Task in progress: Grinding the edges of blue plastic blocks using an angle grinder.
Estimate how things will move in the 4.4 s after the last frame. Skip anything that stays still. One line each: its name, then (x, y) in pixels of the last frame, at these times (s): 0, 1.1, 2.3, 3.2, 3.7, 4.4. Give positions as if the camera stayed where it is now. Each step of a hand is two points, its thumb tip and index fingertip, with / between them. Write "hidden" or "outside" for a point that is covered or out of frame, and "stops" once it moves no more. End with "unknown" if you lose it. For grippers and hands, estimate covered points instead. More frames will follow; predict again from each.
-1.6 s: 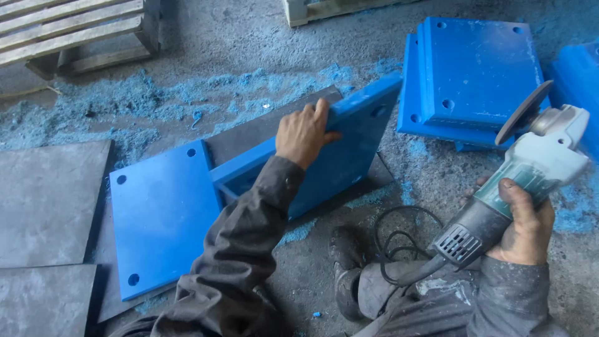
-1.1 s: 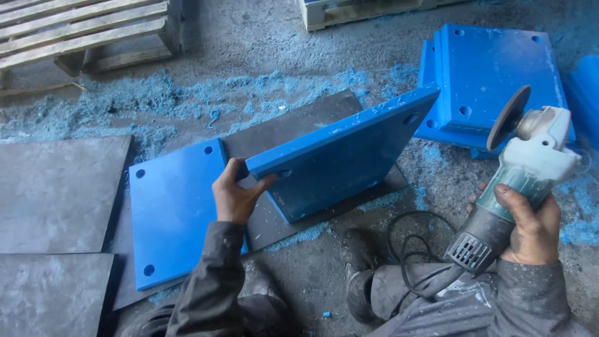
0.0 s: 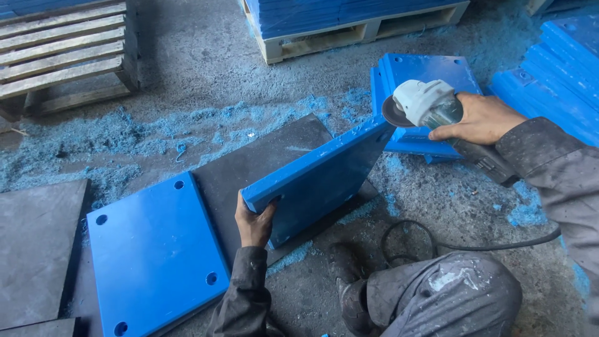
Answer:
angle grinder: (449, 122) (463, 110) (398, 139) (442, 118) (431, 119) (429, 136)
blue plastic block with corner holes: (320, 180) (325, 179) (310, 191) (327, 185) (325, 184) (318, 186)
right hand: (433, 137)/(455, 108) (448, 124)/(478, 93) (383, 168)/(397, 127) (429, 138)/(462, 98) (416, 147)/(444, 110) (415, 159)/(440, 117)

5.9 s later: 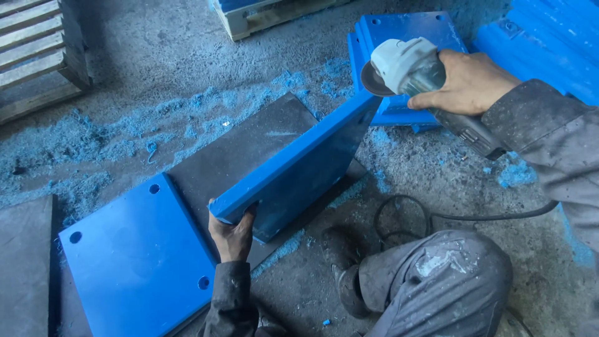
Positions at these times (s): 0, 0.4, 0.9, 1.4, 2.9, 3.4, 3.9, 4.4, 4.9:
angle grinder: (431, 86) (419, 104) (451, 78) (445, 79) (294, 178) (277, 182) (345, 147) (323, 167) (448, 79)
blue plastic block with corner holes: (299, 168) (297, 171) (299, 174) (302, 169) (300, 175) (295, 180) (294, 180) (298, 189) (299, 172)
right hand: (413, 107)/(442, 66) (404, 125)/(425, 84) (437, 97)/(468, 56) (428, 102)/(452, 67) (288, 213)/(298, 155) (269, 222)/(277, 164) (340, 186)/(346, 139) (315, 204)/(318, 153) (434, 107)/(456, 65)

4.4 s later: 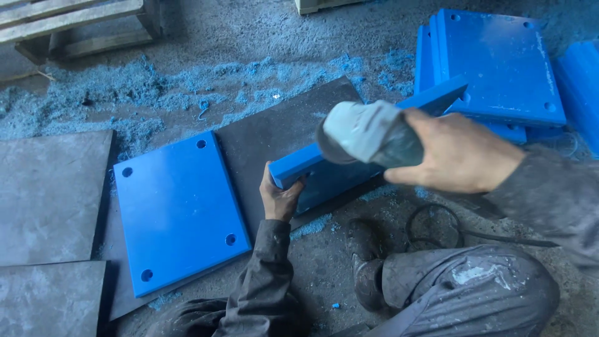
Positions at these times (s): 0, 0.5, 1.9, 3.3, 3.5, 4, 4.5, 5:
angle grinder: (402, 145) (549, 83) (494, 109) (509, 118) (476, 118) (355, 111) (547, 42) outside
blue plastic block with corner holes: (356, 164) (359, 148) (358, 154) (363, 154) (363, 159) (377, 154) (376, 163) (373, 156)
left hand: (303, 175)/(288, 168) (303, 179)/(288, 168) (307, 180)/(292, 168) (317, 180)/(298, 171) (319, 178)/(300, 173) (326, 187)/(306, 171) (322, 197)/(306, 185) (324, 191)/(287, 173)
right hand: (387, 180)/(397, 131) (523, 110)/(561, 70) (471, 138)/(509, 95) (490, 154)/(522, 106) (463, 156)/(485, 102) (331, 141)/(341, 114) (528, 65)/(548, 49) outside/(590, 107)

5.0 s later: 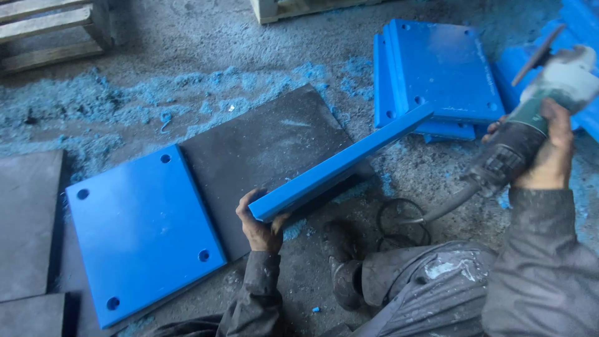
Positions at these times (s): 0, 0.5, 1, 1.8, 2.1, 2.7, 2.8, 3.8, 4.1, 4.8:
angle grinder: (533, 120) (518, 195) (524, 218) (513, 153) (480, 119) (461, 120) (467, 107) (370, 164) (310, 185) (479, 120)
blue plastic block with corner holes: (335, 170) (336, 166) (327, 162) (339, 160) (334, 166) (330, 164) (333, 161) (333, 167) (336, 155) (329, 164)
left hand: (290, 210)/(252, 194) (294, 180)/(256, 175) (393, 130)/(377, 96) (279, 194)/(256, 174) (276, 197)/(253, 183) (275, 195)/(260, 189) (276, 195)/(261, 190) (277, 192)/(262, 187) (277, 195)/(260, 182) (271, 200)/(258, 188)
right hand: (537, 113)/(519, 114) (547, 183)/(514, 174) (542, 193)/(530, 192) (528, 150)/(512, 137) (465, 131)/(494, 107) (449, 133)/(480, 104) (448, 128)/(474, 105) (359, 187)/(376, 148) (304, 214)/(303, 164) (464, 138)/(492, 109)

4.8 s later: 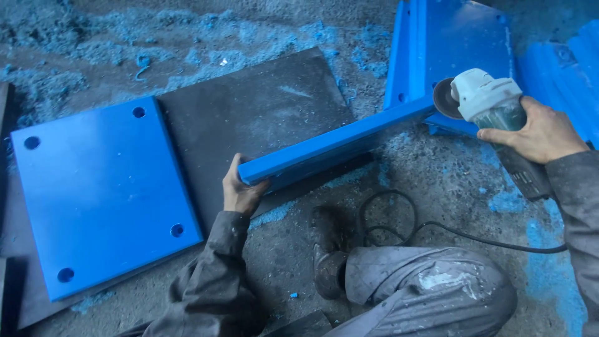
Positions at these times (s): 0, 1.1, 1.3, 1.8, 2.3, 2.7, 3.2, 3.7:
angle grinder: (501, 122) (325, 173) (420, 140) (524, 110) (347, 137) (365, 144) (546, 99) (544, 167)
blue plastic block with corner holes: (337, 148) (345, 141) (343, 147) (342, 150) (345, 175) (347, 179) (347, 168) (343, 163)
left hand: (269, 180)/(255, 165) (274, 183)/(252, 160) (272, 184)/(256, 163) (269, 189)/(257, 177) (283, 195)/(268, 185) (281, 198)/(267, 188) (275, 194)/(266, 185) (273, 198)/(258, 187)
right hand: (482, 138)/(515, 112) (321, 204)/(319, 144) (405, 166)/(421, 127) (501, 118)/(533, 91) (335, 161)/(342, 128) (344, 162)/(347, 138) (532, 122)/(555, 100) (576, 162)/(517, 162)

